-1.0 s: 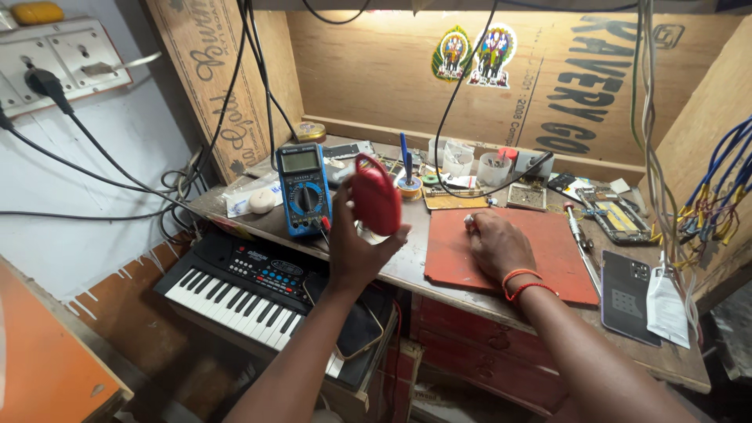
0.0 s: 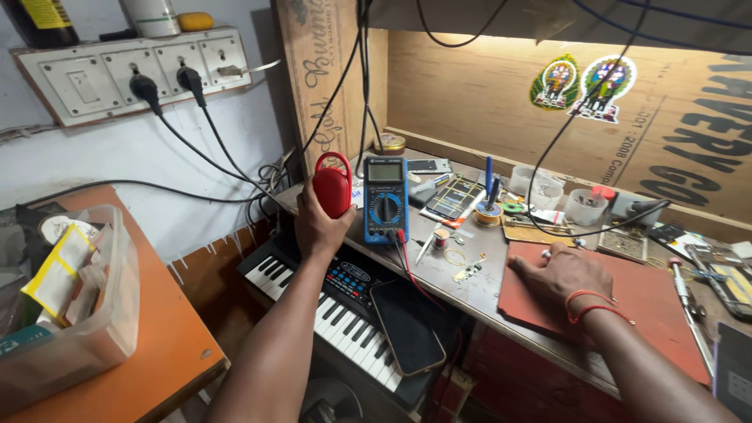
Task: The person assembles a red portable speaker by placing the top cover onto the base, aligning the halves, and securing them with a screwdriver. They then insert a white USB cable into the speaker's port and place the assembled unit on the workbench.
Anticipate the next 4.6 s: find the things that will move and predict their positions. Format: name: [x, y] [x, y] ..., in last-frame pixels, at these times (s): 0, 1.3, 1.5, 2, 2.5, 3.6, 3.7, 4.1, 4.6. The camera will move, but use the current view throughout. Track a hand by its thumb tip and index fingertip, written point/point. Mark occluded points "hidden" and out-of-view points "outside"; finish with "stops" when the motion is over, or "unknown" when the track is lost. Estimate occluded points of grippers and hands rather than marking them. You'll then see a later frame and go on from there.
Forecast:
red portable speaker: [333, 188] [298, 159] [296, 163] [316, 173] [321, 185] stops
left hand: [362, 197]/[311, 155] [322, 173]/[272, 127] [317, 180]/[272, 133] [328, 191]/[303, 136] [337, 200]/[318, 154] [418, 335]/[362, 282] [425, 329]/[368, 274] [432, 333]/[371, 272] [416, 343]/[373, 266]
right hand: [514, 260]/[548, 262] [506, 253]/[525, 264] stops

